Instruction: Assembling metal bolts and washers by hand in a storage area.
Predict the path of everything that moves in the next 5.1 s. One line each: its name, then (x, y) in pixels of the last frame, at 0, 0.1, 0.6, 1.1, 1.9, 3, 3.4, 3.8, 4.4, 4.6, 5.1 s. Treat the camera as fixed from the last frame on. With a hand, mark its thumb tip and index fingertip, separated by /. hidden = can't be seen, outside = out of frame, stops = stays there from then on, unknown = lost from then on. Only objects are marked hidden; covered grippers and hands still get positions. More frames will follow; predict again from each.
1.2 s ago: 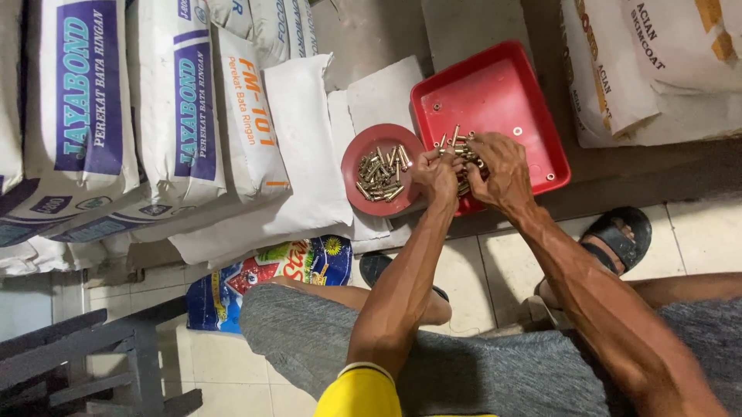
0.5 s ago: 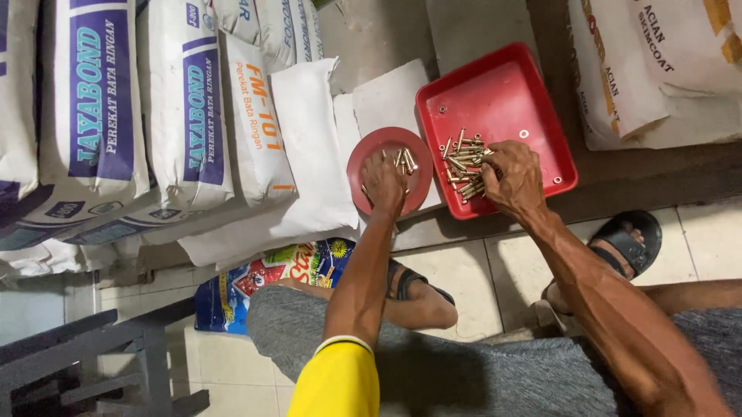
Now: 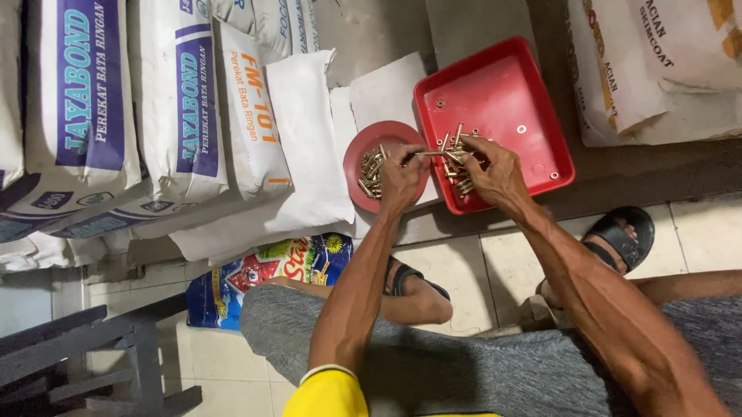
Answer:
brass-colored metal bolt: (430, 153) (449, 151) (465, 155) hidden hidden hidden hidden hidden hidden hidden hidden
brass-colored metal bolt: hidden hidden hidden hidden hidden hidden hidden (405, 150) (446, 138) (461, 146) (461, 162)
left hand: (425, 155)/(428, 149) (444, 157)/(444, 148) (459, 144)/(452, 145) (452, 149)/(444, 152) (464, 160)/(457, 160) (406, 152)/(404, 160) (410, 158)/(411, 153) (409, 149)/(408, 144) (454, 137)/(447, 137) (458, 141)/(450, 141) (455, 148)/(446, 150)
right hand: (464, 157)/(460, 144) (464, 157)/(458, 147) (480, 155)/(477, 139) (474, 165)/(474, 149) (476, 166)/(474, 151) (487, 160)/(484, 154) (493, 161)/(486, 157) (484, 163)/(478, 159) (476, 164)/(469, 155) (479, 163)/(474, 145) (473, 170)/(471, 151)

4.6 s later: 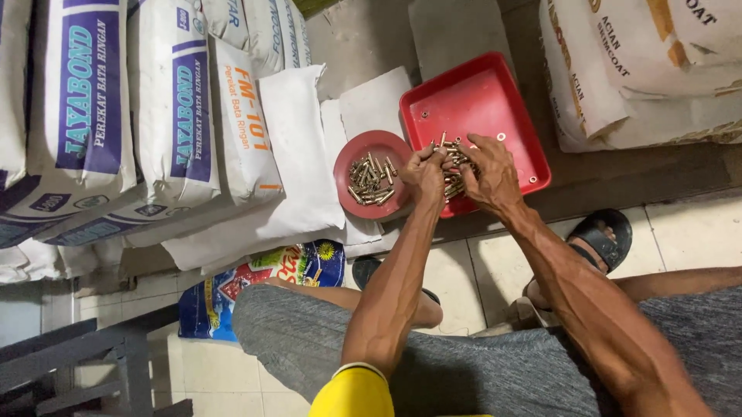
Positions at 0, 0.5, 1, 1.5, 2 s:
brass-colored metal bolt: (446, 152) (447, 167) (464, 158) (509, 153) (509, 153)
left hand: (443, 147)/(436, 147) (441, 155)/(433, 156) (435, 165)/(428, 162) (388, 201)/(390, 200) (391, 179)/(391, 183)
right hand: (463, 168)/(458, 151) (458, 174)/(455, 156) (465, 175)/(465, 154) (456, 174)/(453, 166) (476, 164)/(470, 159)

